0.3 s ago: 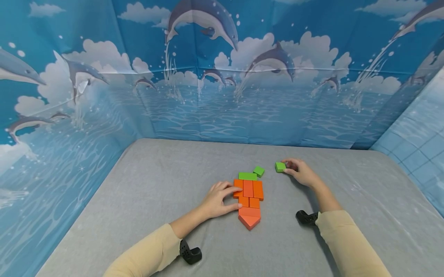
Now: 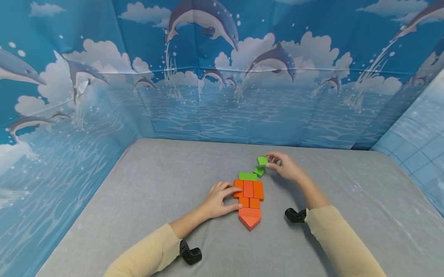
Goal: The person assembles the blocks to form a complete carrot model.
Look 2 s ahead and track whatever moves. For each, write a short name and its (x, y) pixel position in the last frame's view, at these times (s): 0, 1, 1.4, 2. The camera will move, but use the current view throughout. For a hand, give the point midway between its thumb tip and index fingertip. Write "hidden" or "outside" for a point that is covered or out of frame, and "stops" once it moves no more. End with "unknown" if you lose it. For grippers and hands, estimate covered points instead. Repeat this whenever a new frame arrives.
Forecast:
small green cube block: (262, 162) (237, 166) stops
right hand: (271, 161) (246, 165) stops

